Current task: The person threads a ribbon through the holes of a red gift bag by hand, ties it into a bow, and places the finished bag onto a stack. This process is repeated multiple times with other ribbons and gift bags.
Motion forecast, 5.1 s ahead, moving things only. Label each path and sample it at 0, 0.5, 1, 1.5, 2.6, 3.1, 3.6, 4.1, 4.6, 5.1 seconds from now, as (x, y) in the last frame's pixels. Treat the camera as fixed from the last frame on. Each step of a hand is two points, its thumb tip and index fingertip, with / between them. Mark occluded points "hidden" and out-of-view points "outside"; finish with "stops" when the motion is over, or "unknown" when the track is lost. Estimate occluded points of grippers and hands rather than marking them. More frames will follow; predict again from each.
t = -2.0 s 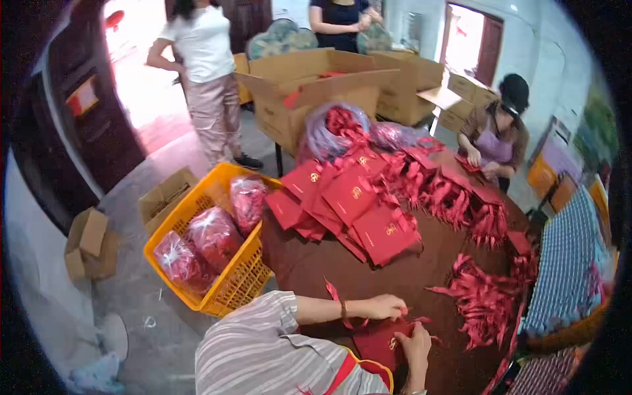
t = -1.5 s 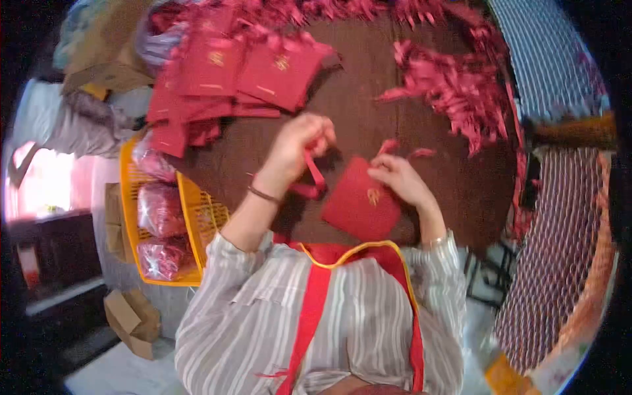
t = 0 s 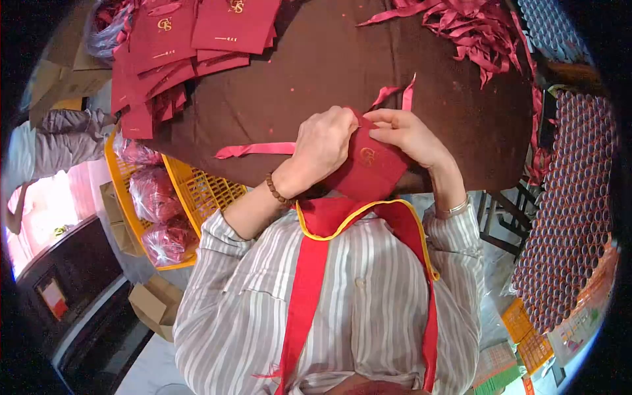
red gift bag with gold logo: (363, 163) (361, 162) (369, 169) (364, 172) (344, 174) (347, 172) (350, 168) (357, 164) (365, 165) (365, 165)
red satin ribbon: (272, 149) (266, 150) (277, 152) (283, 156) (307, 172) (323, 165) (326, 165) (328, 146) (346, 157) (348, 174)
left hand: (351, 126)/(350, 124) (347, 122)/(346, 116) (355, 134)/(353, 130) (355, 132)/(354, 126) (345, 137)/(341, 134) (328, 75)/(327, 76) (317, 83)/(322, 75) (299, 187)/(315, 182) (331, 163)/(351, 156) (325, 181)/(341, 165)
right hand: (372, 132)/(361, 121) (368, 131)/(358, 122) (366, 134)/(358, 123) (368, 133)/(361, 118) (354, 150)/(353, 138) (355, 145)/(352, 127) (374, 156)/(379, 125) (414, 151)/(413, 136) (340, 200)/(339, 185) (365, 186)/(349, 174)

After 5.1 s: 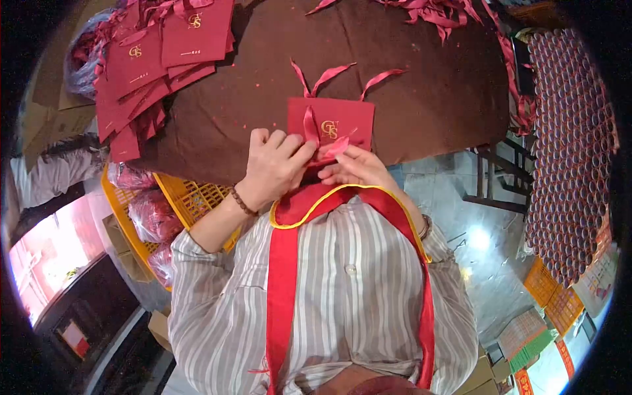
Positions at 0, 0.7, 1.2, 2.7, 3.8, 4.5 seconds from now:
red gift bag with gold logo: (332, 135) (328, 137) (319, 147) (329, 154) (326, 157) (320, 154)
red satin ribbon: (321, 149) (288, 141) (301, 158) (296, 97) (297, 92) (292, 93)
left hand: (300, 161)/(311, 141) (278, 92)/(291, 86) (309, 105)/(311, 99) (333, 124)/(330, 125) (330, 135)/(329, 133) (322, 126)/(323, 119)
right hand: (338, 156)/(321, 148) (361, 110)/(362, 94) (343, 126)/(342, 110) (349, 129)/(343, 126) (346, 133)/(342, 126) (338, 131)/(334, 128)

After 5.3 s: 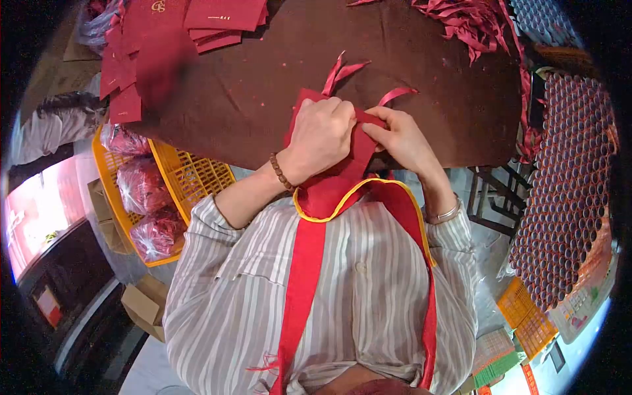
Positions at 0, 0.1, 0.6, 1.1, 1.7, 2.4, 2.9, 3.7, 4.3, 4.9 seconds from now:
red gift bag with gold logo: (345, 150) (344, 152) (349, 154) (352, 154) (319, 152) (309, 150) (336, 132) (328, 141) (342, 118) (351, 150)
red satin ribbon: (333, 79) (333, 79) (339, 84) (338, 85) (319, 146) (316, 146) (341, 113) (340, 112) (348, 109) (371, 145)
left hand: (351, 121)/(347, 120) (353, 121)/(351, 120) (357, 128)/(354, 120) (355, 132)/(354, 124) (344, 107)/(339, 106) (350, 68)/(347, 78) (305, 53)/(310, 47) (335, 37)/(345, 28) (319, 128)/(325, 95) (324, 167)/(325, 151)
right hand: (365, 127)/(361, 121) (366, 126)/(363, 120) (367, 131)/(363, 126) (366, 135)/(365, 132) (354, 133)/(357, 120) (344, 133)/(344, 124) (370, 114)/(368, 105) (363, 126)/(364, 115) (387, 115)/(408, 86) (406, 94)/(413, 69)

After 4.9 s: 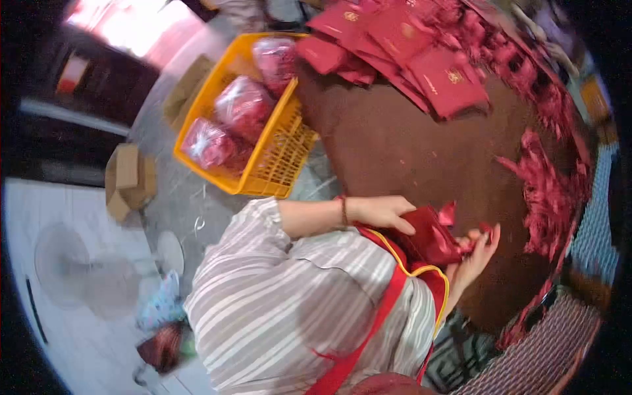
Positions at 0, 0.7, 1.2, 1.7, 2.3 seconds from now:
red gift bag with gold logo: (431, 237) (442, 111) (432, 128) (445, 75) (452, 78)
red satin ribbon: (444, 244) (459, 88) (459, 115) (459, 58) (467, 64)
left hand: (412, 232)/(415, 224) (421, 135)/(430, 110) (416, 120)/(419, 98) (421, 64)/(418, 49) (436, 65)/(432, 42)
right hand: (486, 232)/(497, 223) (470, 168)/(480, 152) (446, 149)/(446, 138) (465, 121)/(465, 123) (469, 100)/(482, 99)

